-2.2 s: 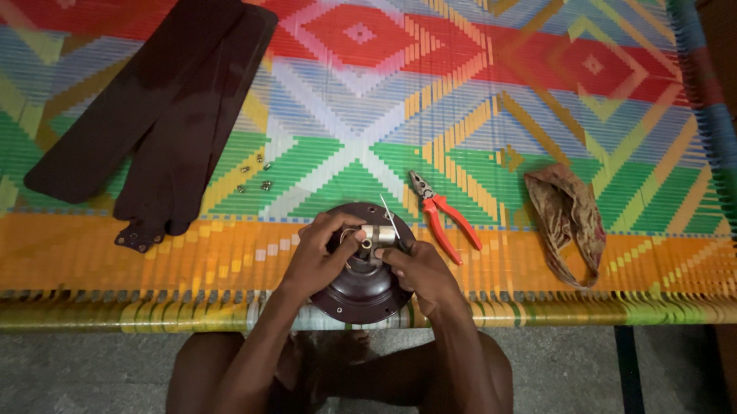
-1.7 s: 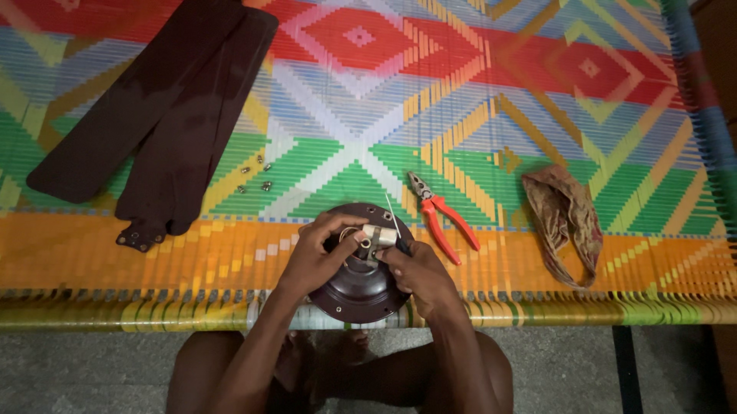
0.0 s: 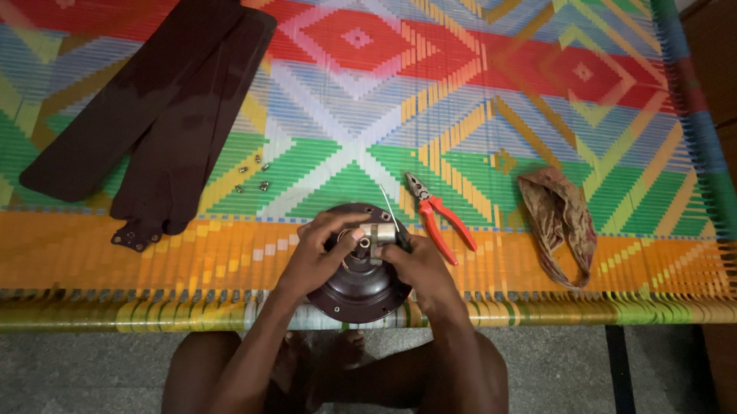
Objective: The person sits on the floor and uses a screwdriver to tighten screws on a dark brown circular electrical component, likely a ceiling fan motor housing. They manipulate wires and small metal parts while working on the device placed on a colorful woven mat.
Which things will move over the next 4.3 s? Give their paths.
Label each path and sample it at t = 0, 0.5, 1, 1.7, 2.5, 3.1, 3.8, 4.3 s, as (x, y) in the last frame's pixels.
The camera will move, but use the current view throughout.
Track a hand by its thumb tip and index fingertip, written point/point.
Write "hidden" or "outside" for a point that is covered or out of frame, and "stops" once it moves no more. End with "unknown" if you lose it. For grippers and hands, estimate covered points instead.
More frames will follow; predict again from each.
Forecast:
screwdriver with dark handle: (396, 225) (394, 225) (394, 226) (393, 222) (406, 222) (412, 215) (407, 211) (418, 211)
silver cylindrical capacitor with metal clamp: (379, 232) (376, 229) (374, 230) (374, 228) (366, 219) (340, 207) (354, 202) (359, 202)
left hand: (356, 239)/(364, 218) (357, 230)/(358, 219) (356, 232)/(359, 219) (356, 231)/(356, 220) (350, 222)/(354, 212) (331, 212)/(339, 193) (347, 222)/(342, 205) (376, 194)/(338, 181)
right hand: (381, 253)/(382, 251) (380, 244)/(376, 245) (376, 250)/(380, 251) (384, 243)/(379, 249) (393, 231)/(386, 233) (398, 227)/(390, 222) (392, 222)/(385, 217) (405, 219)/(398, 220)

